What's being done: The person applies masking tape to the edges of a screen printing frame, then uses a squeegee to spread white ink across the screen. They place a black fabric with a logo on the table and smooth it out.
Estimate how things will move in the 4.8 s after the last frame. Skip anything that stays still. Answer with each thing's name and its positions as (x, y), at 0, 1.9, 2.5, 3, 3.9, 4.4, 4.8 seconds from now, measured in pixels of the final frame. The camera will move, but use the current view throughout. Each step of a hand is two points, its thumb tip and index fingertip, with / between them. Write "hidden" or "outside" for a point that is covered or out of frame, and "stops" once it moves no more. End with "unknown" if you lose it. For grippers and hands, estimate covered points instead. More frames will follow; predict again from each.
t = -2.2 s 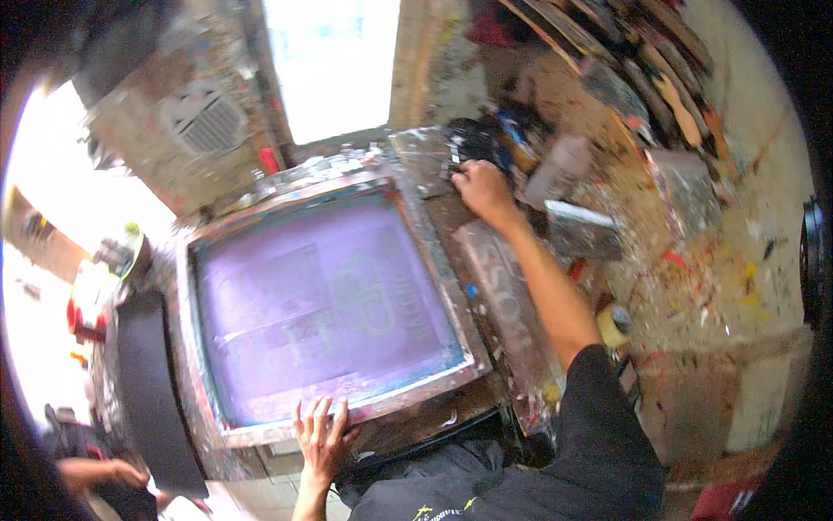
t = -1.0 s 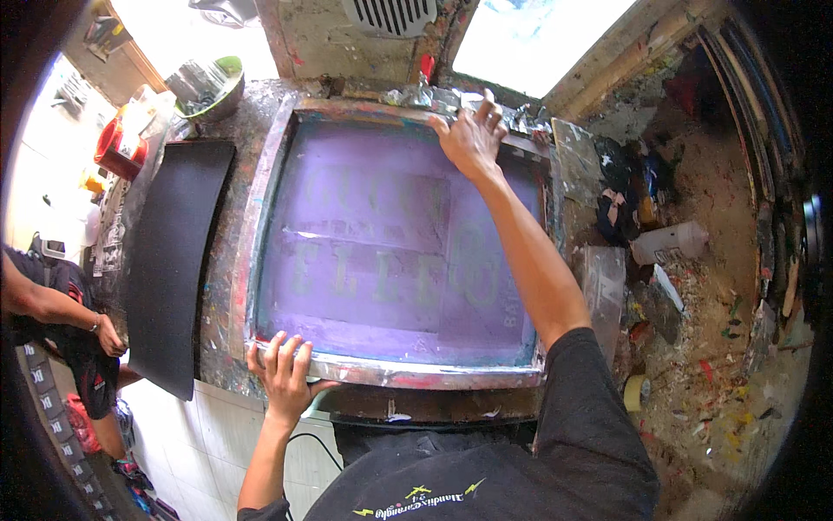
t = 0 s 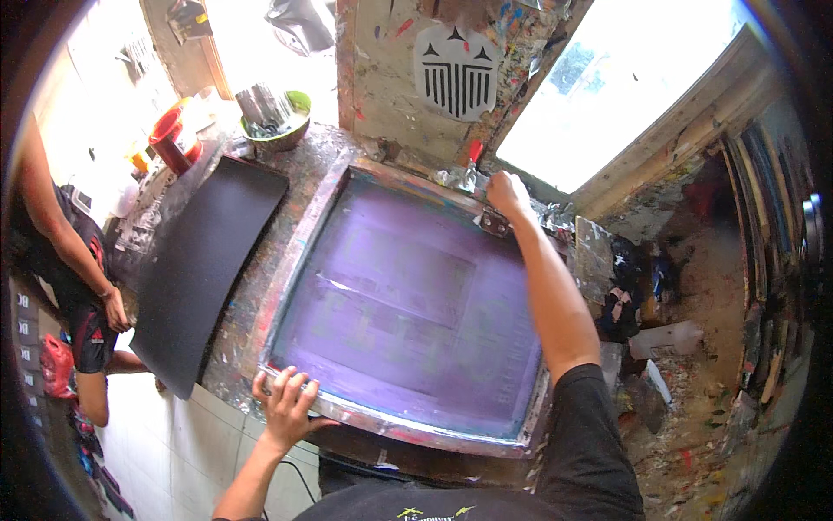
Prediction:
roll of clear yellowish tape: (615, 477) (615, 477) (615, 477) (615, 477) (615, 477) (555, 457) (435, 430)
left hand: (342, 422)/(312, 385) (343, 427)/(315, 394) (341, 424)/(314, 390) (340, 425)/(312, 392) (374, 432)/(354, 401) (471, 489)/(469, 418) (419, 413)/(438, 379)
right hand: (486, 182)/(493, 189) (486, 189)/(506, 194) (495, 174)/(495, 182) (483, 187)/(501, 198) (613, 434)/(614, 435) (530, 483)/(548, 467) outside

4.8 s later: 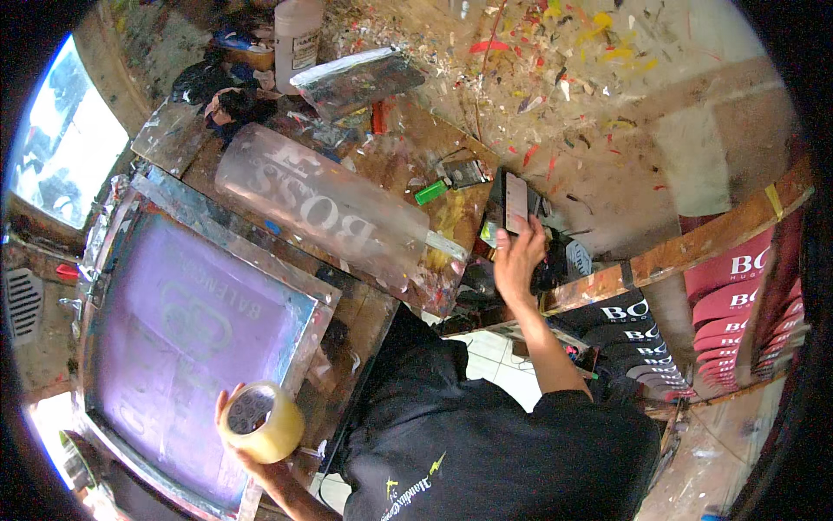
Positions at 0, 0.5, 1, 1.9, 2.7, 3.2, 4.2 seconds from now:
roll of clear yellowish tape: (262, 422) (251, 421) hidden hidden (268, 439) (276, 426) (282, 423)
right hand: (500, 233)/(518, 219) (501, 237)/(527, 227) (500, 240)/(526, 229) (500, 240)/(522, 235) (312, 465)/(303, 444) (330, 443)/(313, 416) (323, 452)/(314, 431)

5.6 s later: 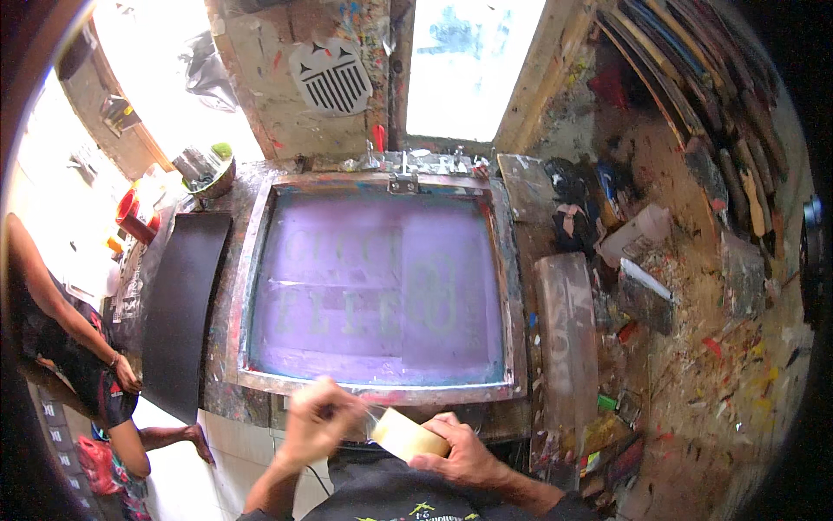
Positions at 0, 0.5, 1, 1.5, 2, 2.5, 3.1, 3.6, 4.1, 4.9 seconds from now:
roll of clear yellowish tape: (409, 439) (662, 464) (473, 432) stops
left hand: (360, 409)/(356, 408) (67, 359)/(68, 350) (140, 243)/(146, 239) (450, 189)/(447, 187) (477, 209)/(474, 206) (486, 321)/(476, 294) (479, 228)/(479, 223) (491, 295)/(491, 244) (477, 274)/(482, 252) (452, 451)/(475, 399)
right hand: (403, 466)/(415, 437) (541, 494)/(583, 489) (447, 467)/(464, 452) (526, 388)/(535, 387) (488, 384)/(516, 369) (489, 380)/(516, 365) (488, 374)/(512, 358) (500, 368)/(520, 354) (503, 389)/(512, 377) (458, 472)/(477, 442)

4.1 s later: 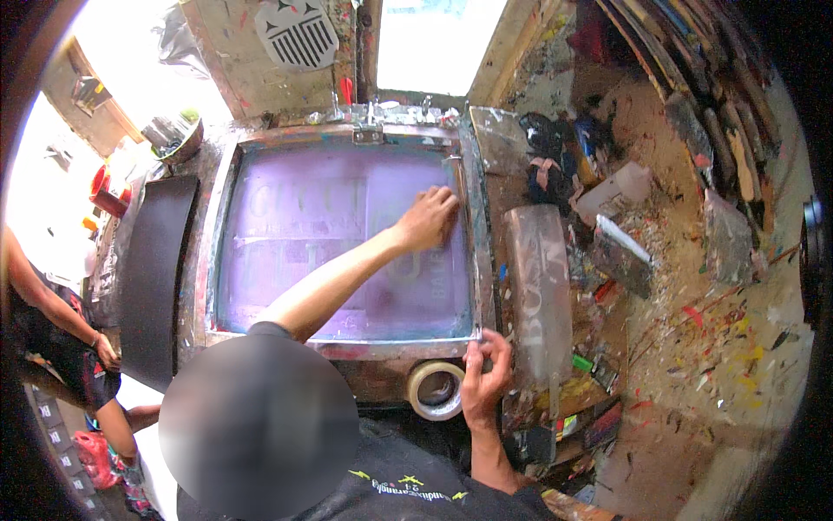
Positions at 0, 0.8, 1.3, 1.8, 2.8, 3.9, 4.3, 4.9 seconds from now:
roll of clear yellowish tape: (437, 389) (439, 390) (470, 429) (522, 404) (446, 386) (446, 386) (446, 393) (535, 409)
left hand: (449, 226)/(455, 204) (420, 409)/(443, 354) (221, 298)/(226, 300) (62, 340)/(68, 331) (361, 163)/(357, 158) (373, 174)/(357, 153) (410, 430)/(418, 365) (71, 312)/(76, 305)
right hand: (474, 345)/(483, 333) (428, 432)/(447, 400) (468, 469)/(478, 420) (467, 430)/(504, 430) (335, 383)/(351, 342) (388, 389)/(381, 353) (430, 428)/(441, 409) (507, 463)/(544, 433)

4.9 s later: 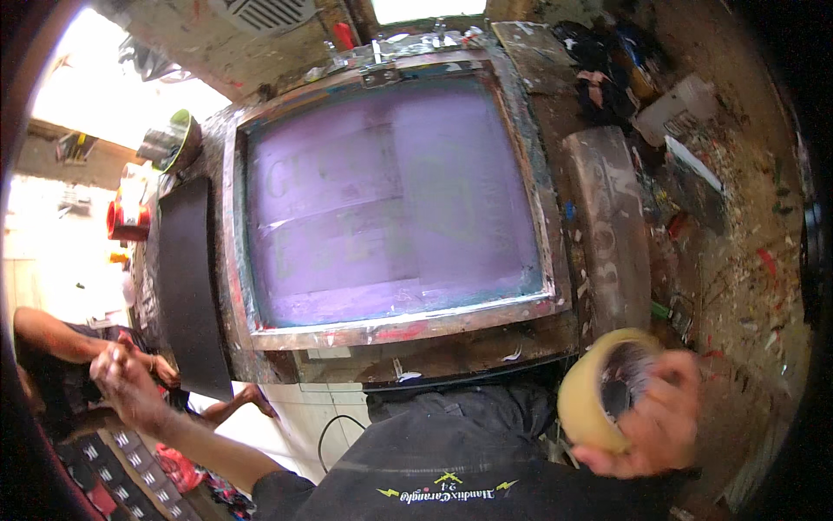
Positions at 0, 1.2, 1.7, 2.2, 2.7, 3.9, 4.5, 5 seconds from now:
roll of clear yellowish tape: (612, 391) (510, 358) (510, 358) (511, 360) (607, 382) (480, 362) stops
left hand: (113, 372)/(116, 364) (352, 110)/(347, 106) (379, 240)/(358, 169) (474, 394)/(475, 359) (165, 384)/(166, 387) (352, 305)/(345, 313) (416, 317)/(402, 301) (455, 396)/(457, 341)
right hand: (579, 455)/(620, 420) (371, 381)/(389, 315) (368, 381)/(373, 325) (502, 399)/(515, 378) (575, 447)/(618, 412) (531, 275)/(541, 276) (482, 311)/(501, 287) (483, 406)/(486, 380)

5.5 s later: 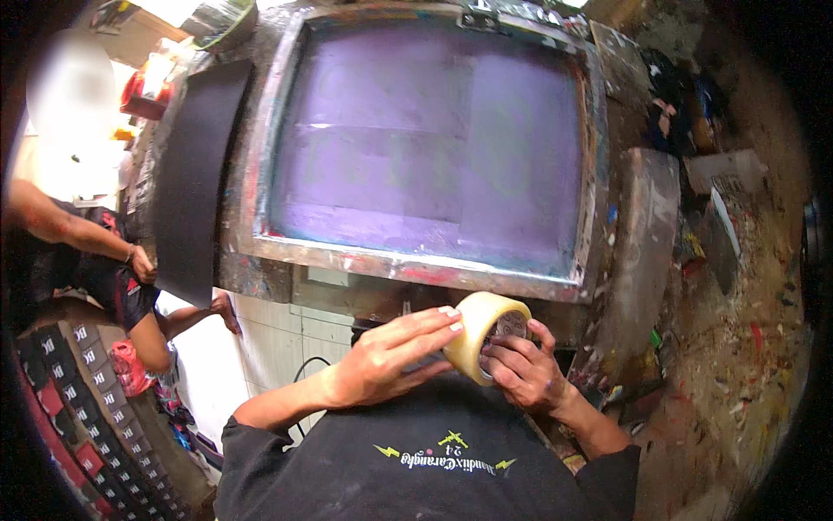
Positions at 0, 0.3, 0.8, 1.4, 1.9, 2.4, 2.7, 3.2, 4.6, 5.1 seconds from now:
roll of clear yellowish tape: (488, 337) (490, 333) (495, 315) (491, 320) (483, 323) (479, 322) (480, 323) (468, 327) (503, 336) (503, 336)
left hand: (442, 372)/(465, 325) (450, 368)/(471, 294) (463, 353)/(472, 280) (462, 352)/(469, 278) (456, 354)/(468, 278) (451, 330)/(459, 292) (447, 301)/(452, 286) (427, 312)/(424, 304) (376, 67)/(377, 61) (416, 66)/(405, 46)
right hand: (491, 373)/(487, 367) (492, 366)/(489, 361) (490, 345)/(489, 338) (488, 355)/(487, 348) (479, 352)/(478, 349) (480, 350)/(475, 347) (482, 349)/(473, 347) (473, 377)/(480, 358) (604, 123)/(628, 102) (570, 100)/(581, 68)

